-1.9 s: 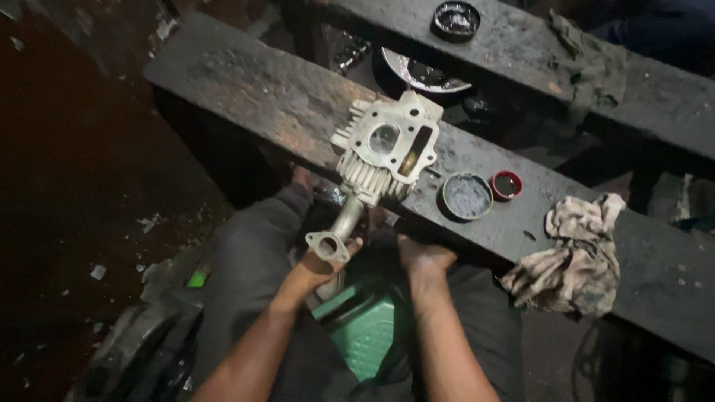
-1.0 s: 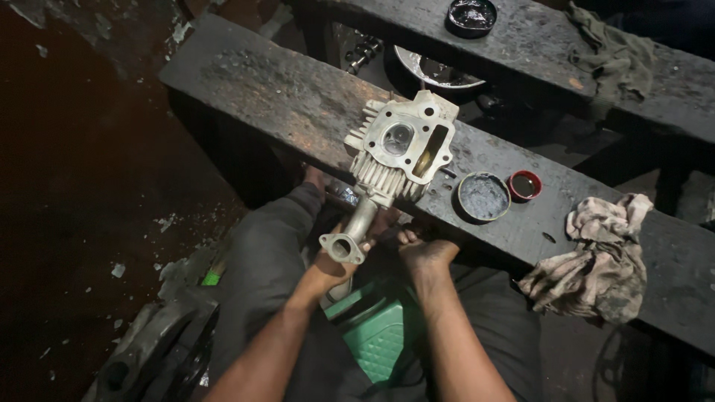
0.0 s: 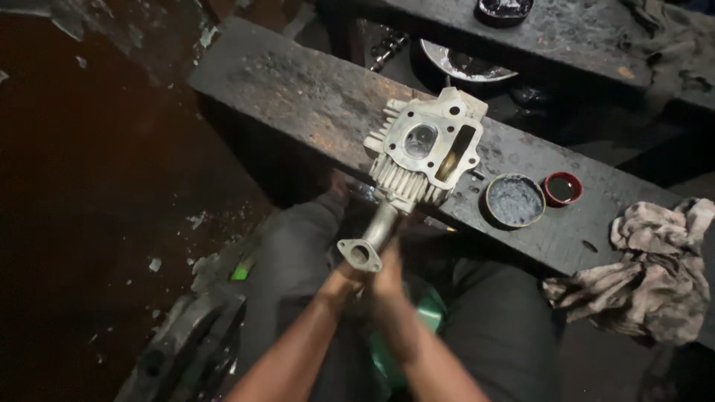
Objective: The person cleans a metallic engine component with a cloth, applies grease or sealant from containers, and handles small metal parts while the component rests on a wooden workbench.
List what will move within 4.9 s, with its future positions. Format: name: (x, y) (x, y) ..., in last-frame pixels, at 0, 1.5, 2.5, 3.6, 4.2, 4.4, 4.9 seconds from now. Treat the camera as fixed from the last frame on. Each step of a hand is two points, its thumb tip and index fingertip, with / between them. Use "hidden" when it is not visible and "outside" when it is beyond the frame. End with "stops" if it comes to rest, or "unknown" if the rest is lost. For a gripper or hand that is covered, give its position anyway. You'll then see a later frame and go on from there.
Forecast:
finned metal cylinder head with intake pipe: (422, 152) (422, 152) (422, 152) (433, 156) (431, 155) (428, 158) (427, 165)
small steel engine valve: (418, 145) (424, 157) (427, 162) (425, 150) (420, 150) (418, 154) (418, 162)
left hand: (390, 257)/(387, 240) (373, 253)/(373, 247) (362, 252)/(367, 250) (367, 208)/(397, 215) (380, 208)/(394, 215) (380, 211)/(393, 218) (380, 214)/(391, 220)
right hand: (398, 237)/(385, 228) (400, 234)/(403, 231) (409, 220)/(415, 221) (412, 224)/(410, 223) (414, 215)/(404, 207) (415, 214)/(402, 206) (415, 243)/(402, 227)

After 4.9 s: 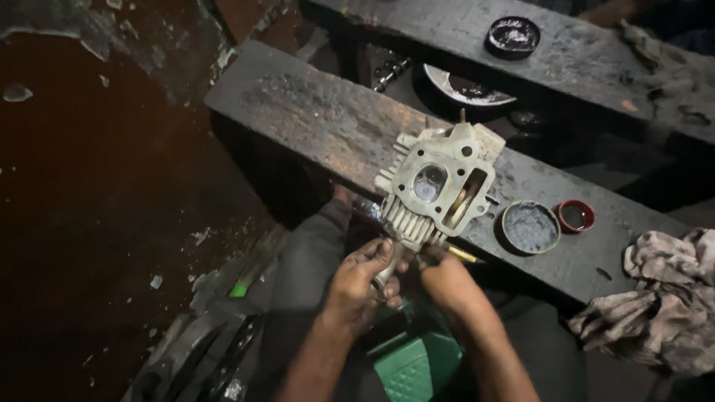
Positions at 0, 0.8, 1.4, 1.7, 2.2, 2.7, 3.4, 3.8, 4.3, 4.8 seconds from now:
finned metal cylinder head with intake pipe: (433, 189) (435, 179) (433, 179) (432, 179) (440, 184) (428, 164) (412, 181) (450, 175) (436, 187) (436, 187)
stained pale pink rag: (659, 306) (659, 306) (654, 298) (669, 310) (564, 330) (359, 275) (303, 269) (376, 345) outside (423, 371)
short grey rubber hose: hidden (643, 274) (600, 268) stops
small steel engine valve: (427, 188) (429, 171) (429, 171) (429, 171) (434, 174) hidden hidden hidden (620, 294) (504, 309)
left hand: (387, 240)/(399, 246) (377, 244)/(402, 241) (375, 217)/(401, 216) (380, 222)/(395, 221) (388, 232)/(402, 228) (390, 238)/(413, 223) (391, 238)/(410, 219) (384, 236)/(401, 222) (433, 397)/(433, 377) (409, 356)/(424, 346)
right hand: (420, 266)/(406, 249) (661, 228)/(696, 231) (678, 303)/outside outside (637, 234)/(624, 237) (414, 215)/(417, 162) (466, 112)/(486, 91) (546, 325)/(566, 316) (549, 399)/outside (473, 388)/(477, 397)

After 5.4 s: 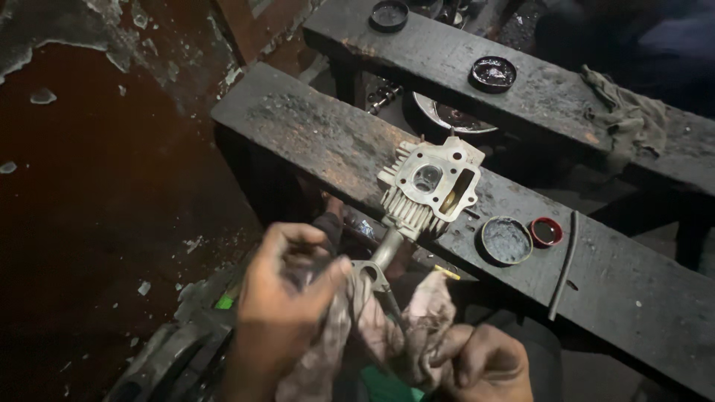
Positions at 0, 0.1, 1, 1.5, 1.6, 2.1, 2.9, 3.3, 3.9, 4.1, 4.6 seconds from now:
stained pale pink rag: (397, 333) (406, 336) (395, 321) (425, 310) (423, 312) (404, 364) (415, 329) (392, 356) (394, 368) (394, 369) (403, 377)
small steel engine valve: (392, 306) (395, 299) (400, 285) (417, 278) (421, 272) (435, 292) (414, 293) (410, 304) (415, 284) (420, 284) (427, 310)
left hand: (349, 261)/(334, 256) (369, 299)/(376, 279) (385, 262)/(404, 253) (434, 273)/(408, 269) (439, 273)/(413, 271) (418, 290)/(440, 268) (432, 298)/(400, 284) (406, 284)/(418, 269) (435, 287)/(406, 270) (432, 291)/(419, 271) (424, 296)/(438, 286)
right hand: (451, 374)/(467, 380) (438, 356)/(465, 351) (428, 306)/(426, 278) (427, 311)/(424, 276) (423, 317)/(423, 275) (441, 333)/(420, 285) (423, 339)/(427, 283) (415, 335)/(417, 285) (422, 328)/(411, 278) (419, 333)/(395, 298) (431, 339)/(412, 302)

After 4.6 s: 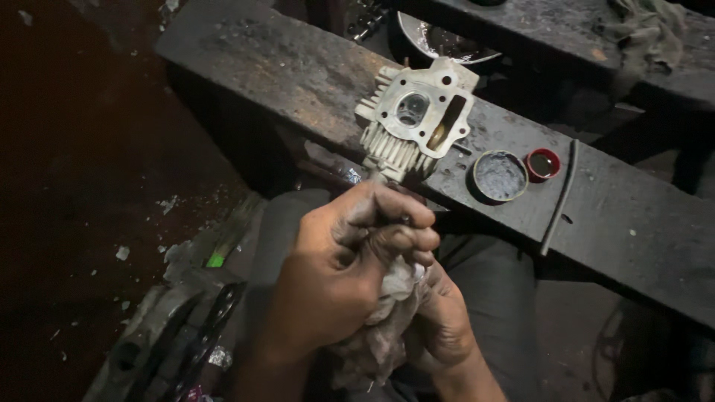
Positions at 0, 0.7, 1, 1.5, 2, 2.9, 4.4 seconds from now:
finned metal cylinder head with intake pipe: (414, 119) (414, 119) (414, 119) (414, 119) (414, 119) (404, 143) (419, 145)
stained pale pink rag: (388, 318) (377, 245) (385, 237) (391, 213) (391, 274) (388, 224) (378, 219)
small steel engine valve: (411, 248) (557, 209) (553, 202) (545, 199) stops
left hand: (404, 230)/(421, 218) (562, 205)/(563, 188) (555, 200)/(547, 190) (533, 248)/(522, 205) (390, 208)/(383, 220) (399, 229)/(405, 212) (408, 237)/(411, 215)
right hand: (416, 279)/(397, 244) (396, 250)/(388, 223) (406, 239)/(398, 217) (432, 244)/(427, 218) (408, 297)/(390, 264) (387, 212)/(390, 200) (392, 211)/(395, 190)

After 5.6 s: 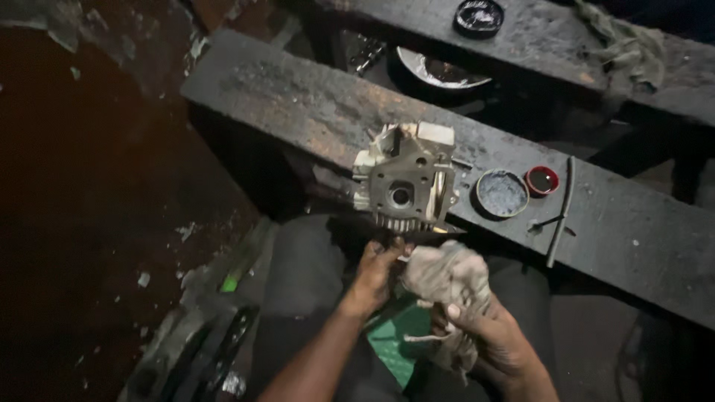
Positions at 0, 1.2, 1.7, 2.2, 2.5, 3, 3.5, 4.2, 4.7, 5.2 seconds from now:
finned metal cylinder head with intake pipe: (404, 181) (410, 179) (412, 175) (408, 171) (418, 173) (407, 171) (407, 152) (419, 159) (421, 166) (422, 154)
stained pale pink rag: (449, 290) (476, 305) (367, 268) (375, 253) (386, 287) (385, 206) (341, 233) (360, 231) (370, 234) (357, 239)
left hand: (403, 238)/(407, 242) (402, 235)/(403, 244) (401, 244)/(403, 245) (402, 241)/(407, 235) (399, 248)/(404, 239) (387, 226)/(402, 208) (395, 242)/(396, 224) (398, 237)/(400, 219) (403, 239)/(404, 213) (394, 239)/(398, 225)
right hand: (439, 302)/(434, 260) (470, 314)/(460, 281) (383, 229)/(402, 227) (379, 231)/(384, 218) (402, 257)/(388, 247) (383, 231)/(388, 216) (368, 245)/(389, 207) (401, 201)/(384, 202) (386, 217)/(397, 212) (370, 211)/(375, 201)

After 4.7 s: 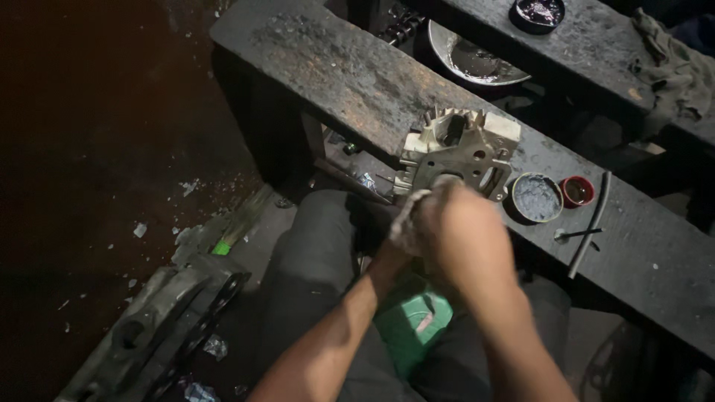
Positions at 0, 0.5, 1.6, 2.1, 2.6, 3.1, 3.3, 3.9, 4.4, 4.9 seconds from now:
finned metal cylinder head with intake pipe: (458, 160) (458, 148) (448, 155) (443, 142) (451, 149) (459, 144) (464, 142) (462, 147) stops
stained pale pink rag: (411, 221) (404, 225) (406, 223) (395, 240) (408, 216) (440, 267) (423, 282) (417, 273) stops
left hand: (430, 231)/(433, 204) (418, 230)/(421, 216) (411, 204)/(424, 210) (403, 204)/(413, 205) (410, 209)/(417, 206) (409, 213)/(414, 206) (420, 213)/(428, 211) (422, 207)/(427, 220) (416, 268)/(423, 239) (422, 251)/(411, 273)
right hand: (433, 206)/(442, 203) (425, 198)/(425, 188) (442, 231)/(431, 186) (430, 224)/(423, 214) (431, 221)/(433, 208) (478, 247)/(440, 241) (469, 268)/(445, 258) (457, 256)/(439, 243) (442, 255)/(437, 251) (417, 280)/(416, 260)

